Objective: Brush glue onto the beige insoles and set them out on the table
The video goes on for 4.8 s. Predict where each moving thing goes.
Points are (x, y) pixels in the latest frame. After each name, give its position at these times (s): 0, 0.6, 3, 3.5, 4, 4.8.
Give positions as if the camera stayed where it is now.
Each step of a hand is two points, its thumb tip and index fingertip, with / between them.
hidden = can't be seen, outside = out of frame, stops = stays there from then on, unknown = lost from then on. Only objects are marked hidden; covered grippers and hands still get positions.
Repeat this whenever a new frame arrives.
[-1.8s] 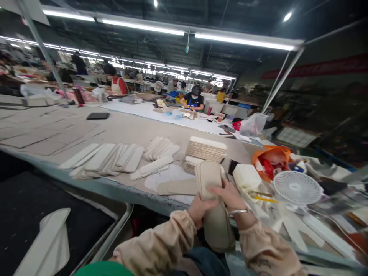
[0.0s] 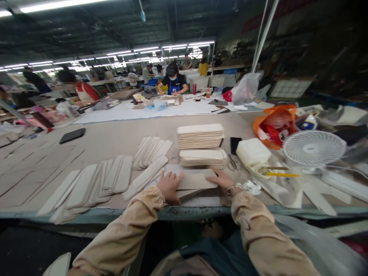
stack of beige insoles: (194, 185) (197, 186) (190, 191) stops
right hand: (208, 178)/(208, 170) (208, 176)/(211, 170) (212, 186)/(205, 167) (281, 177)/(274, 179) (279, 167)/(275, 170) (277, 164)/(274, 168)

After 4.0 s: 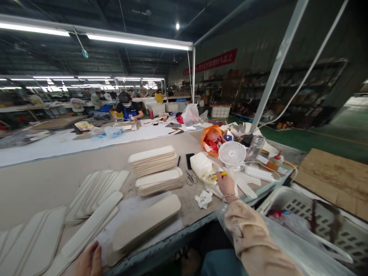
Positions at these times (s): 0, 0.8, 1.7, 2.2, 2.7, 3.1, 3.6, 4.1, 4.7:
yellow glue brush: (221, 175) (219, 173) hidden hidden hidden (148, 212) (140, 217) (173, 200) (162, 207)

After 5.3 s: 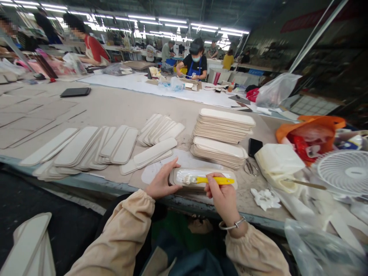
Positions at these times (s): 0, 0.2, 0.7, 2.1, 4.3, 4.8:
yellow glue brush: (208, 180) (223, 182) (258, 187) (274, 178) hidden hidden
white insole pad: (155, 151) (155, 151) (155, 151) (158, 150) (205, 171) (191, 170)
left hand: (180, 186)/(179, 159) (180, 185)/(181, 161) (180, 183)/(178, 158) (153, 160)/(149, 152) (194, 165)/(192, 165) (185, 173)/(188, 164)
right hand: (209, 175)/(208, 179) (223, 177)/(221, 180) (257, 180)/(252, 187) (288, 182)/(285, 190) unknown

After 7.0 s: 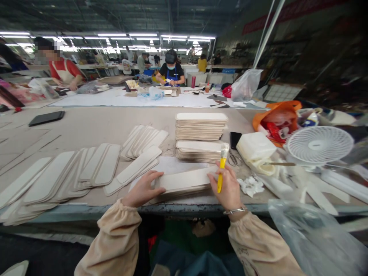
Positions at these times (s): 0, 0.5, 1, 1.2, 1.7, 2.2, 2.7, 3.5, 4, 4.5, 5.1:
yellow glue brush: (221, 169) (195, 183) (228, 172) (229, 172) (233, 167) (235, 161) (241, 159) (252, 161) (252, 160) (250, 161) (238, 167)
white insole pad: (186, 179) (194, 180) (191, 179) (191, 179) (191, 178) (194, 177) (207, 178) (218, 183) (215, 181) (214, 182) (208, 217)
single beige insole: (186, 183) (186, 183) (186, 183) (186, 183) (189, 180) (194, 179) (206, 180) (218, 185) (217, 183) (215, 184) (210, 219)
left hand: (165, 188)/(164, 174) (164, 187)/(162, 174) (164, 186)/(162, 174) (163, 187)/(162, 174) (163, 187)/(163, 173) (197, 174)/(197, 163) (208, 168)/(203, 169) (197, 198)/(195, 194) (196, 200)/(194, 192) (194, 199)/(191, 194) (198, 221)/(202, 221)
right hand: (211, 175)/(215, 175) (191, 193)/(193, 193) (218, 177)/(223, 176) (218, 177)/(223, 175) (217, 173)/(229, 171) (219, 168)/(232, 166) (228, 162)/(238, 162) (240, 160)/(251, 162) (238, 160)/(249, 161) (238, 160)/(248, 161) (224, 171)/(235, 168)

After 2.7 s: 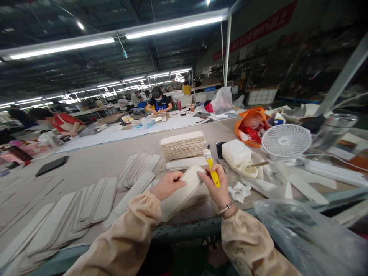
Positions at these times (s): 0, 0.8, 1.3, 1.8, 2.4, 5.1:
yellow glue brush: (212, 169) (225, 168) (225, 167) (224, 168) (210, 176) hidden
white insole pad: (182, 192) (194, 194) (193, 193) (191, 194) (183, 226) outside
single beige insole: (183, 194) (195, 196) (194, 195) (192, 196) (184, 227) outside
left hand: (187, 182)/(185, 184) (183, 213)/(184, 210) (180, 214)/(182, 209) (180, 215)/(180, 211) (180, 235)/(190, 236) outside
right hand: (202, 174)/(212, 172) (214, 170)/(226, 169) (213, 170)/(225, 168) (213, 170)/(224, 169) (199, 182)/(210, 178) unknown

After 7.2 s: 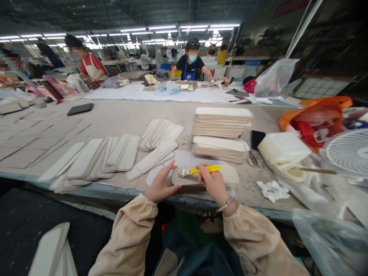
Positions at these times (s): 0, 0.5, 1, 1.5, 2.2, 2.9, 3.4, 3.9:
yellow glue brush: (199, 170) (237, 170) (249, 172) (197, 175) (241, 175) (265, 175) (269, 172) (274, 169)
left hand: (179, 185)/(174, 160) (179, 184)/(175, 160) (179, 184)/(174, 159) (179, 185)/(174, 158) (179, 184)/(175, 158) (179, 183)/(175, 159) (155, 162)/(150, 154) (149, 158)/(147, 154)
right hand: (200, 165)/(197, 173) (236, 165)/(232, 175) (249, 166)/(243, 170) (197, 169)/(195, 175) (238, 170)/(234, 176) (264, 169)/(259, 173) unknown

